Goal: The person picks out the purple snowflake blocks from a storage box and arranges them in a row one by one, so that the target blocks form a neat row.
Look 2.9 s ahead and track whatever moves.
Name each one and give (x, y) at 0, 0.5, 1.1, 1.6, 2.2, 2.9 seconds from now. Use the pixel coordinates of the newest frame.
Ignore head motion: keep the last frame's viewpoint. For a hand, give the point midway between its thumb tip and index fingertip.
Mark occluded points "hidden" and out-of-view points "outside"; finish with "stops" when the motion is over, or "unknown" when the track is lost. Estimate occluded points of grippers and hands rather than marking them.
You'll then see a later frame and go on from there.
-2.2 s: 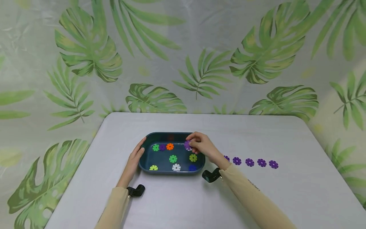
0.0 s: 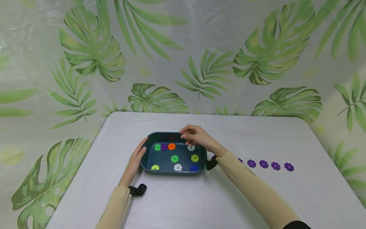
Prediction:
purple snowflake block: (164, 147) (164, 147) (165, 150) (165, 152) (170, 147) (228, 144)
right hand: (184, 134) (166, 144) (166, 150) (167, 152) (172, 146) (229, 141)

